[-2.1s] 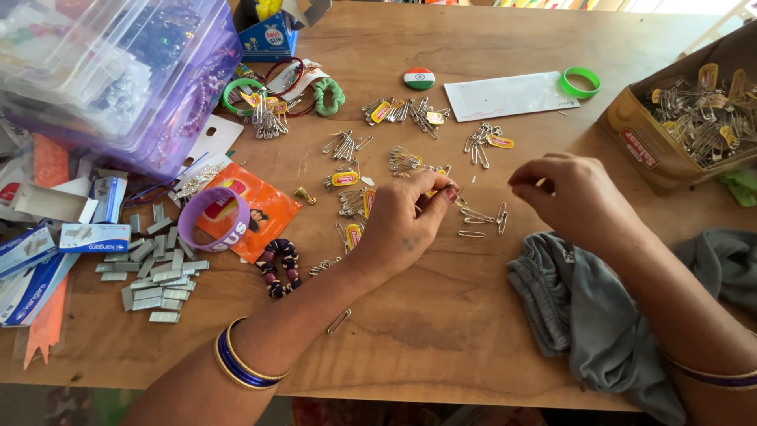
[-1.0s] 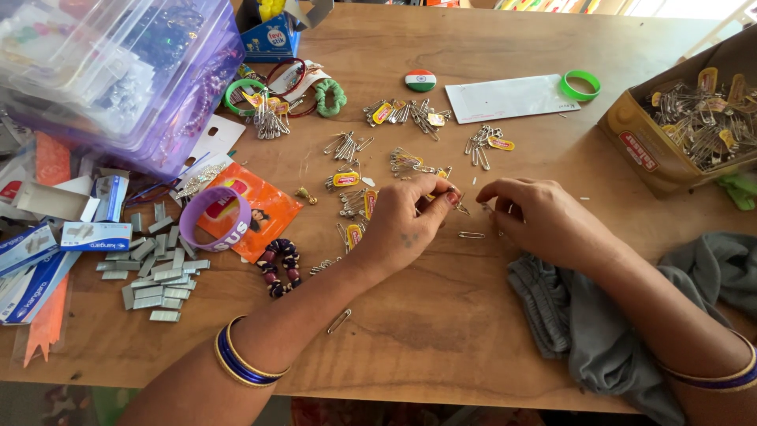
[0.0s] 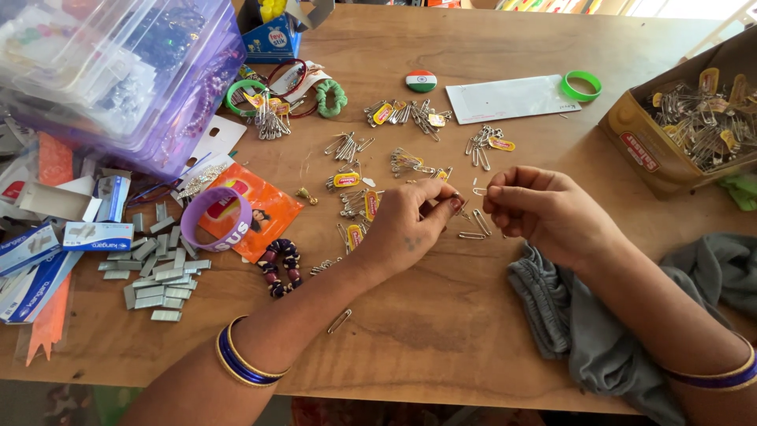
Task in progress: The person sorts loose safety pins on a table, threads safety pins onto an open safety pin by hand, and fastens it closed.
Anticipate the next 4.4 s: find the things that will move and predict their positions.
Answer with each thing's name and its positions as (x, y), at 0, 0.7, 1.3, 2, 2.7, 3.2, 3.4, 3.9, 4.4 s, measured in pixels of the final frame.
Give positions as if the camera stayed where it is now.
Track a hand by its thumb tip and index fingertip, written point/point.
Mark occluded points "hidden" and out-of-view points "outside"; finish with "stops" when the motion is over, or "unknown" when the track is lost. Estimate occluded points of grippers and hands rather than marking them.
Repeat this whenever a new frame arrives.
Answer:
silver safety pin: (480, 221) (480, 221) (480, 221) (479, 210) (477, 198) (475, 199) (471, 204) hidden hidden
silver safety pin: (480, 191) (471, 204) hidden hidden hidden hidden hidden hidden hidden
right hand: (500, 189)/(496, 193) (492, 197)/(484, 198) (490, 203)/(495, 192) (490, 205)/(475, 197) (499, 195)/(489, 196) (499, 196)/(490, 199) (489, 201)/(478, 208) (523, 196)/(515, 187) (510, 212)/(507, 210)

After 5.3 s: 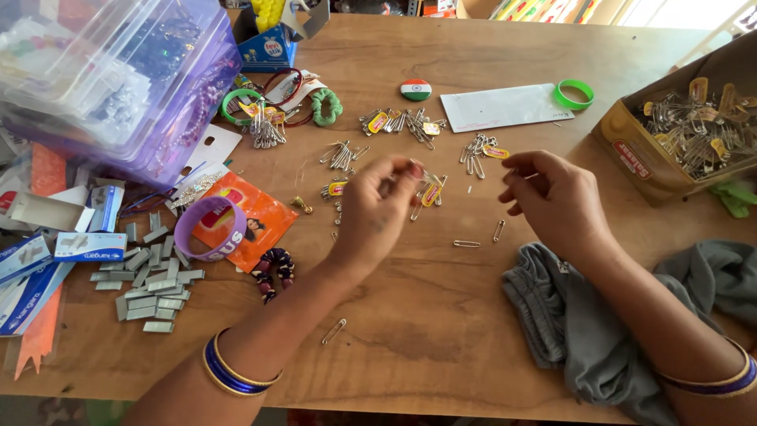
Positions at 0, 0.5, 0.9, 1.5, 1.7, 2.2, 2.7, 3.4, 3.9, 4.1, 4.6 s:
bunch of safety pins with yellow tag: (428, 192) (443, 203) (450, 215) (450, 219) (449, 222) (449, 223) (445, 213) (446, 223) (450, 223) stops
silver safety pin: (498, 231) (498, 231) hidden hidden hidden hidden (495, 229) (460, 213) (457, 215) (456, 216) hidden
left hand: (418, 168)/(422, 173) (440, 192)/(439, 196) (444, 199)/(444, 198) (445, 201)/(445, 203) (445, 200)/(446, 204) (442, 200)/(444, 203) (441, 196)/(443, 200) (444, 201)/(447, 202) (447, 207)/(451, 208) stops
right hand: (513, 178)/(505, 165) (511, 175)/(511, 169) (470, 212)/(469, 204) (468, 211)/(468, 200) (466, 212)/(466, 202) (459, 216)/(461, 207) (500, 230)/(486, 217) (473, 215)/(461, 206) (469, 216)/(461, 214) stops

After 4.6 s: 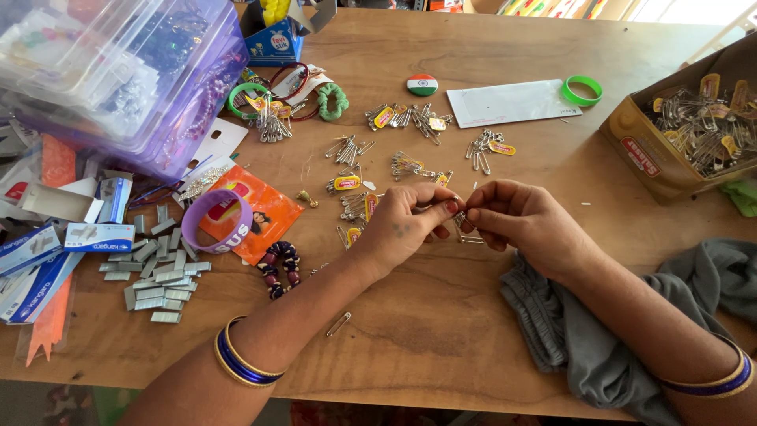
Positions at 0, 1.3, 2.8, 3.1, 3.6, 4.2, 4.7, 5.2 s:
bunch of safety pins with yellow tag: (460, 219) (452, 212) (457, 212) (454, 197) (443, 181) (439, 177) (450, 200) (448, 210)
silver safety pin: (471, 240) (474, 202) (464, 210) hidden hidden hidden hidden hidden
left hand: (455, 205)/(463, 205) (447, 190)/(456, 197) (452, 195)/(460, 197) (444, 179)/(457, 183) (436, 157)/(448, 159) (431, 151)/(442, 149) (447, 181)/(457, 179) (447, 177)/(459, 180)
right hand: (475, 214)/(467, 211) (492, 199)/(484, 198) (477, 211)/(470, 211) (478, 207)/(470, 207) (474, 216)/(472, 211) (471, 216)/(474, 209) (480, 206)/(460, 191) (470, 220)/(461, 199)

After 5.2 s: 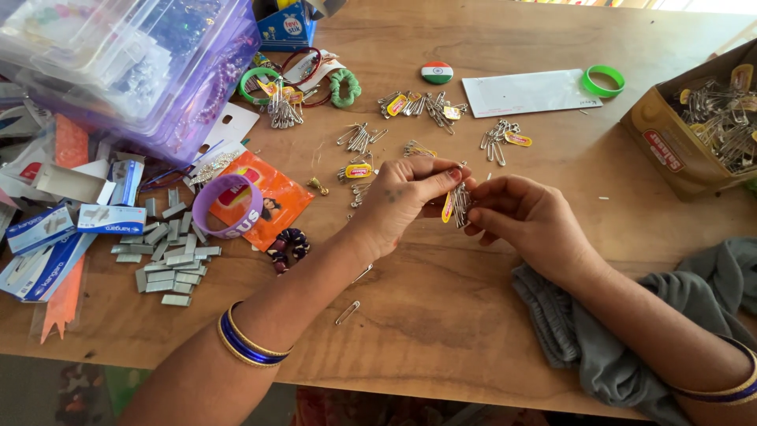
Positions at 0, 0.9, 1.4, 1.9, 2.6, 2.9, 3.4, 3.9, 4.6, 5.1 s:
left hand: (456, 170)/(468, 174) (455, 174)/(465, 173) (454, 175)/(463, 173) (456, 179)/(465, 177) (461, 187)/(469, 184) (460, 185)/(466, 179) (460, 183)/(467, 178) (457, 184)/(464, 179) stops
right hand: (479, 214)/(470, 193) (493, 199)/(482, 198) (496, 192)/(483, 192) (493, 194)/(484, 191) (495, 194)/(485, 187) (489, 202)/(482, 185) (491, 200)/(486, 185) (473, 222)/(475, 185) (479, 211)/(472, 187) (477, 208)/(465, 191)

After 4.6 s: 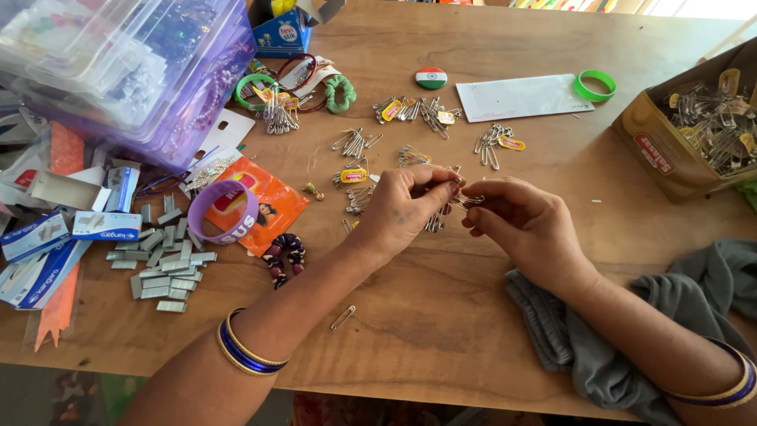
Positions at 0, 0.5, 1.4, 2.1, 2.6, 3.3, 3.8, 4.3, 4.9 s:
bunch of safety pins with yellow tag: (450, 208) (447, 213) (445, 214) (446, 216) (444, 205) (448, 191) (443, 197) (454, 197) (441, 184)
silver safety pin: (343, 317) (343, 317) (343, 317) (343, 317) (343, 317) hidden hidden (491, 174) (458, 208)
left hand: (454, 186)/(460, 181) (451, 187)/(460, 182) (457, 188)/(464, 183) (455, 188)/(463, 185) (448, 178)/(457, 175) (449, 165)/(457, 161) (443, 169)/(452, 167) (448, 174)/(458, 178) (432, 154)/(443, 153)
right hand: (476, 215)/(468, 191) (474, 212)/(462, 195) (477, 211)/(462, 197) (477, 211)/(463, 199) (486, 208)/(483, 180) (409, 353)/(367, 326) (475, 225)/(469, 207) (501, 181)/(494, 174) (482, 215)/(470, 205)

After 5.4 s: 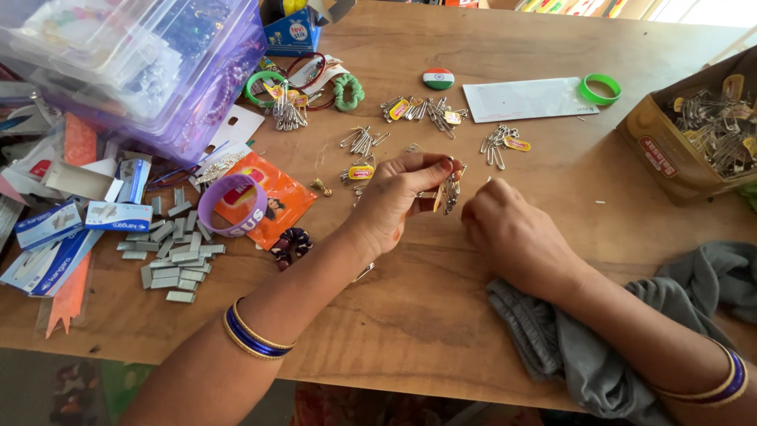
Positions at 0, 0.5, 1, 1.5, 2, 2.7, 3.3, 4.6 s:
bunch of safety pins with yellow tag: (448, 191) (461, 195) (463, 203) (465, 210) (461, 218) (455, 227) (454, 224) (447, 227)
left hand: (446, 163)/(456, 164) (455, 175)/(463, 176) (460, 180)/(469, 184) (464, 188)/(474, 188) (468, 197)/(479, 199) (469, 207)/(481, 201) (465, 199)/(477, 195) (466, 205)/(471, 203)
right hand: (469, 222)/(470, 215) (485, 192)/(477, 201) (480, 196)/(472, 202) (486, 195)/(480, 177) (483, 199)/(479, 189) (486, 195)/(485, 190) (486, 195)/(485, 193) (481, 201)/(478, 197)

